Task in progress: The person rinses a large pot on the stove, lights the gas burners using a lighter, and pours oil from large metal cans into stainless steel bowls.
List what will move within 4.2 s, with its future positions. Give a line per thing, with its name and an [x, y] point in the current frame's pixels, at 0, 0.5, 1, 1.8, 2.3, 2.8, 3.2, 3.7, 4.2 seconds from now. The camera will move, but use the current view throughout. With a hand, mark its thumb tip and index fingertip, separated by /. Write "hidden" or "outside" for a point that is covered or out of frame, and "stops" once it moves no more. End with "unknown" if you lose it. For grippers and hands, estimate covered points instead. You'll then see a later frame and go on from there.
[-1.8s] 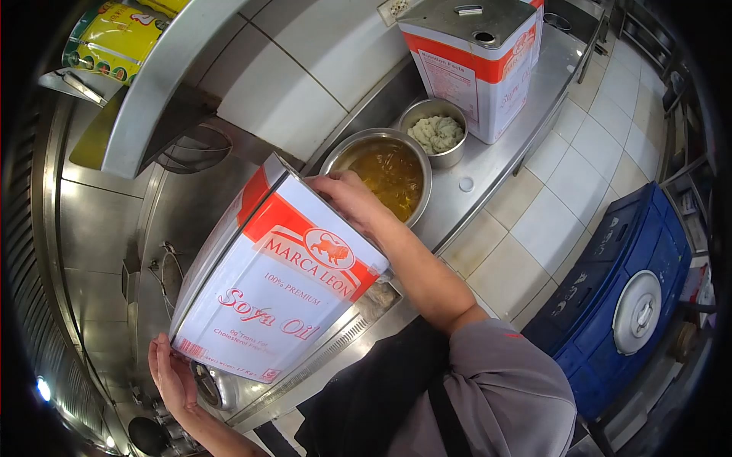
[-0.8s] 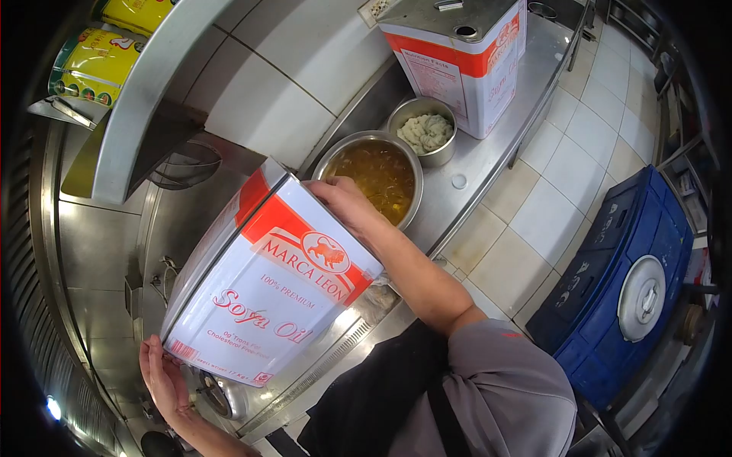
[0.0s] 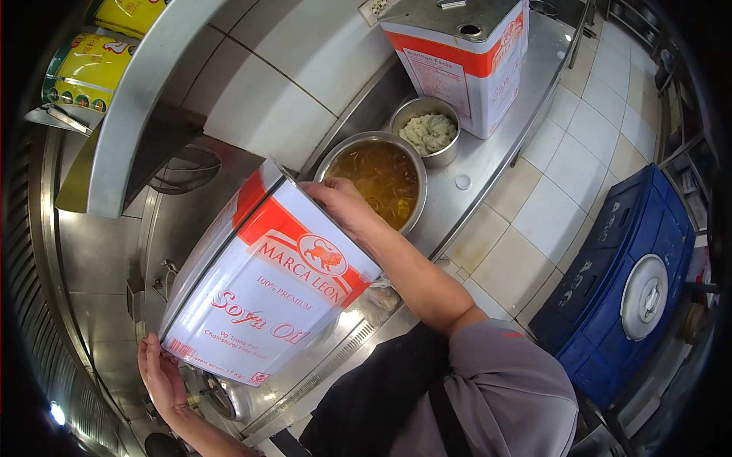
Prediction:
white and red soya oil can: [265, 276] [261, 280] [257, 286] [284, 293] [273, 337] outside outside outside outside
left hand: [149, 337]/[155, 338] [151, 344]/[156, 346] [147, 349]/[153, 351] [235, 366]/[239, 365] [298, 388]/[300, 382] outside outside outside outside
right hand: [301, 183]/[308, 196] [289, 186]/[298, 198] [287, 190]/[296, 202] [249, 239]/[269, 230] [221, 358]/[231, 339] outside outside outside outside

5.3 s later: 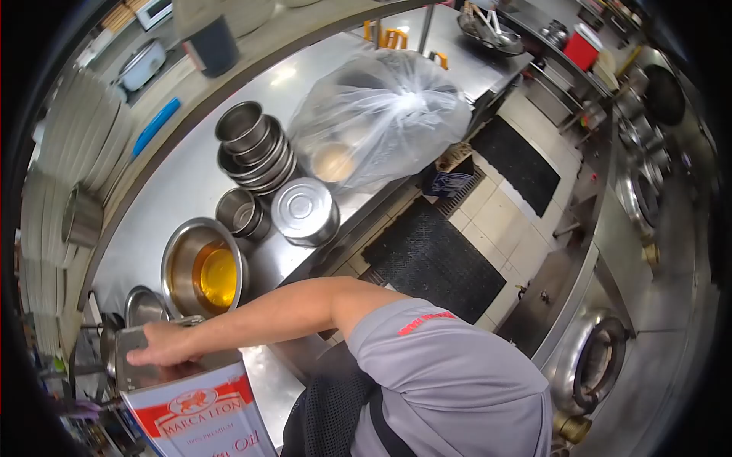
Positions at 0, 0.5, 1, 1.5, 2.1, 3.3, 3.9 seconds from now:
white and red soya oil can: hidden [202, 409] [225, 423] [205, 413] [189, 385] [153, 347] [143, 331]

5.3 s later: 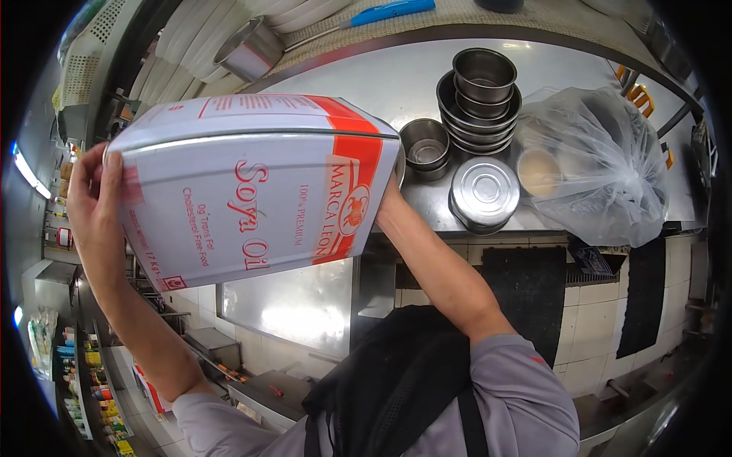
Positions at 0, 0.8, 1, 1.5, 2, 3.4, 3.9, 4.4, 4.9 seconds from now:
white and red soya oil can: [254, 189] [234, 290] [244, 298] [249, 442] [524, 438] [625, 361] [633, 359] [641, 363] hidden
left hand: [111, 159]/[112, 153] [90, 190]/[91, 181] [118, 267]/[120, 259] [250, 347]/[255, 340] [417, 342]/[421, 326] [597, 320]/[592, 314] [582, 320]/[579, 313] [572, 341]/[564, 332] [442, 382]/[435, 376]
right hand: [361, 142]/[339, 147] [376, 139]/[348, 145] [341, 120]/[323, 143] [177, 399]/[206, 364] outside [628, 356]/[624, 359] [630, 354]/[630, 355] [604, 349]/[603, 348] [599, 325]/[598, 326]

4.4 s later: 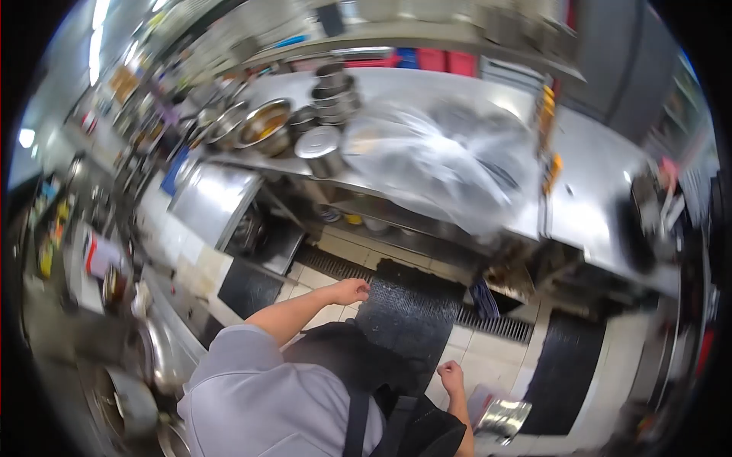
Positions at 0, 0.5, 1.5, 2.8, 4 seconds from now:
left hand: [365, 298]/[365, 290] [257, 288]/[258, 287] [215, 206]/[216, 209] [129, 271]/[129, 270] [124, 216]/[124, 216]
right hand: [443, 368]/[444, 368] [417, 313]/[418, 315] [286, 205]/[285, 204] [162, 230]/[163, 231] [160, 193]/[162, 194]

